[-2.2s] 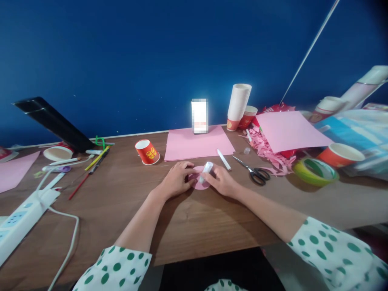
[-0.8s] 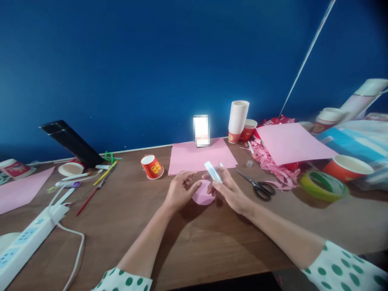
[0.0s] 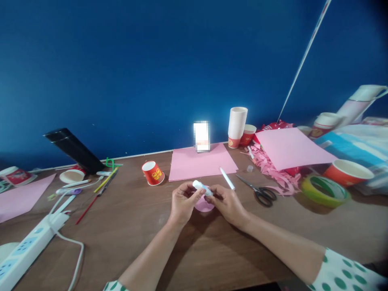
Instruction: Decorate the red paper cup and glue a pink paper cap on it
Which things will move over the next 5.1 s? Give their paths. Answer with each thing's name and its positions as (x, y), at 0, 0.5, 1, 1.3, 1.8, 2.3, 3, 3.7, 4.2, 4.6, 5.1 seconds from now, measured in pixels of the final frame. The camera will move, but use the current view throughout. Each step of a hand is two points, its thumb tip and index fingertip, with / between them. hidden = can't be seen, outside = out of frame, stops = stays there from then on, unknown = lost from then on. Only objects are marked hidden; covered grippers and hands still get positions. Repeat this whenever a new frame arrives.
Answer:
white glue stick: (202, 188) (202, 188) (202, 188) (200, 187) (201, 187) (201, 187) (201, 188) (200, 185) (211, 178) (213, 178) (217, 184)
left hand: (205, 189)/(201, 187) (204, 190)/(201, 189) (203, 188)/(200, 189) (199, 185)/(196, 187) (201, 185)/(198, 189) (201, 185)/(198, 190) (201, 186)/(199, 190) (199, 184)/(198, 185) (199, 187)/(198, 181) (196, 190)/(198, 189) (197, 191)/(199, 191)
right hand: (207, 196)/(204, 193) (208, 196)/(204, 195) (208, 195)/(203, 196) (206, 197)/(208, 190) (208, 195)/(208, 191) (208, 195)/(208, 192) (208, 195)/(208, 194) (207, 195)/(206, 190) (216, 180)/(215, 186) (219, 178)/(217, 184) (220, 177)/(220, 182)

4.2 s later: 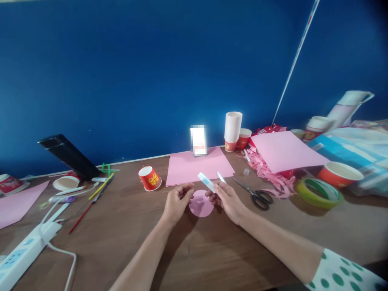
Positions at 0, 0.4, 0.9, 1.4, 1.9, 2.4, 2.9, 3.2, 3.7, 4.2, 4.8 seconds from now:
white glue stick: (207, 183) (210, 182) (213, 188) (218, 190) (210, 195) (204, 201) (201, 204) (201, 207) (200, 206) (202, 205) (202, 202)
left hand: (196, 191)/(195, 186) (193, 195)/(196, 194) (194, 196)/(196, 195) (196, 200)/(198, 194) stops
right hand: (212, 184)/(211, 190) (215, 183)/(214, 188) (216, 181)/(217, 186) (218, 177)/(216, 186) (213, 184)/(210, 192) (202, 205)/(198, 197) (200, 209)/(193, 198) (199, 211)/(194, 204) (200, 211)/(193, 204) (201, 208)/(194, 201) (201, 205)/(194, 195)

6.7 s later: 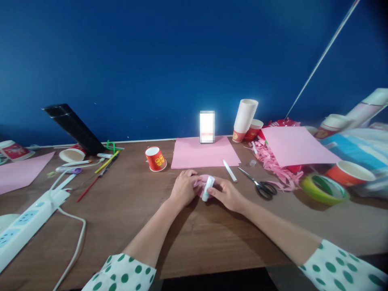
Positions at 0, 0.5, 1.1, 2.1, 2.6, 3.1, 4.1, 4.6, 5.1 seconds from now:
white glue stick: (208, 188) (240, 158) (240, 163) stops
pink paper circle cap: (204, 187) (204, 187) (205, 182) (211, 175) (212, 172) (214, 170) (215, 170) (215, 170) (213, 174)
left hand: (200, 184)/(203, 180) (196, 183)/(201, 175) (196, 179)/(195, 176) (203, 173)/(203, 175) (205, 176)/(203, 176) (210, 176)/(205, 175) (211, 177)/(205, 174) (211, 177)/(205, 168) (211, 175)/(200, 165)
right hand: (207, 190)/(201, 184) (239, 160)/(237, 155) (239, 163)/(239, 161) (217, 172)/(219, 174) (214, 177)/(212, 177) (214, 174)/(216, 174) (213, 174)/(215, 173) (212, 180)/(213, 171) (211, 183)/(209, 171)

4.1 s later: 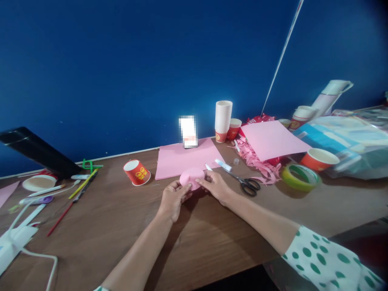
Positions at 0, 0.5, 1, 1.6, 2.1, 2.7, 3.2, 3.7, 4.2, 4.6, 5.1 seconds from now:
pink paper circle cap: (192, 178) (192, 178) (190, 182) (191, 183) (192, 185) (189, 189) (191, 196) (194, 199) (195, 206) (195, 199) (193, 196)
left hand: (193, 184)/(188, 181) (192, 184)/(187, 176) (191, 183)/(183, 173) (193, 183)/(184, 173) (186, 182)/(186, 173) (186, 184)/(186, 175) (193, 190)/(189, 176) (193, 190)/(189, 177) (194, 192)/(189, 177) (192, 188)/(187, 175) (192, 187)/(190, 191)
right hand: (194, 181)/(198, 179) (193, 187)/(195, 177) (192, 191)/(191, 178) (192, 194)/(191, 178) (197, 191)/(196, 179) (197, 188)/(197, 175) (194, 193)/(194, 179) (194, 196)/(192, 182) (192, 201)/(191, 184) (194, 192)/(194, 179) (194, 191)/(194, 180)

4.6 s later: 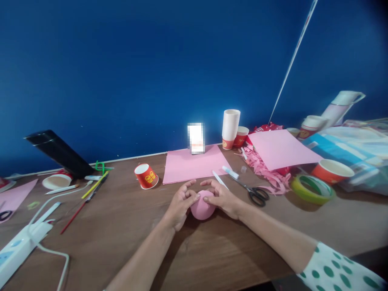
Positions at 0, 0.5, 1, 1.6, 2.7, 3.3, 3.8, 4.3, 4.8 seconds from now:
pink paper circle cap: (203, 205) (202, 202) (200, 207) (199, 196) (193, 196) (186, 196) stops
black-handled scissors: (251, 192) (251, 192) (251, 192) (251, 192) (237, 197) (208, 200) stops
left hand: (201, 194)/(195, 181) (201, 193)/(199, 197) (201, 195)/(197, 187) (198, 191)/(200, 190) (193, 189)/(195, 187) (187, 188)/(190, 188) (188, 188)/(191, 190) stops
right hand: (203, 198)/(202, 185) (203, 197)/(203, 186) (201, 202)/(200, 189) (206, 198)/(204, 187) (241, 199)/(232, 188) (205, 207)/(200, 199) (208, 206)/(202, 201) stops

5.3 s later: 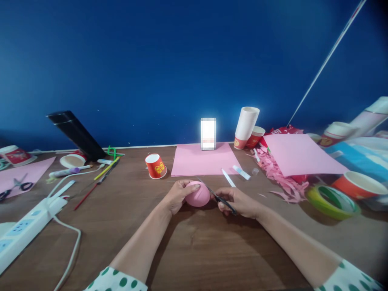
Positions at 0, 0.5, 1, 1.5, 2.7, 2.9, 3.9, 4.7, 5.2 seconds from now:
pink paper circle cap: (197, 194) (197, 194) (197, 194) (196, 193) (194, 194) (193, 194) (193, 194) (174, 170) (179, 175)
black-handled scissors: (219, 198) (219, 198) (219, 197) (219, 197) (218, 199) (218, 199) (218, 199) (215, 197) (209, 205)
left hand: (201, 185)/(204, 185) (201, 185)/(203, 185) (201, 186)/(202, 187) (200, 185)/(202, 185) (199, 185)/(201, 185) (199, 184)/(200, 185) (198, 185)/(198, 186) (173, 168)/(171, 164) (178, 169)/(177, 165)
right hand: (217, 206)/(210, 200) (217, 206)/(211, 200) (217, 205)/(210, 200) (216, 205)/(210, 200) (216, 205)/(210, 201) (216, 206)/(210, 201) (215, 205)/(210, 201) (221, 206)/(215, 195) (220, 214)/(211, 194)

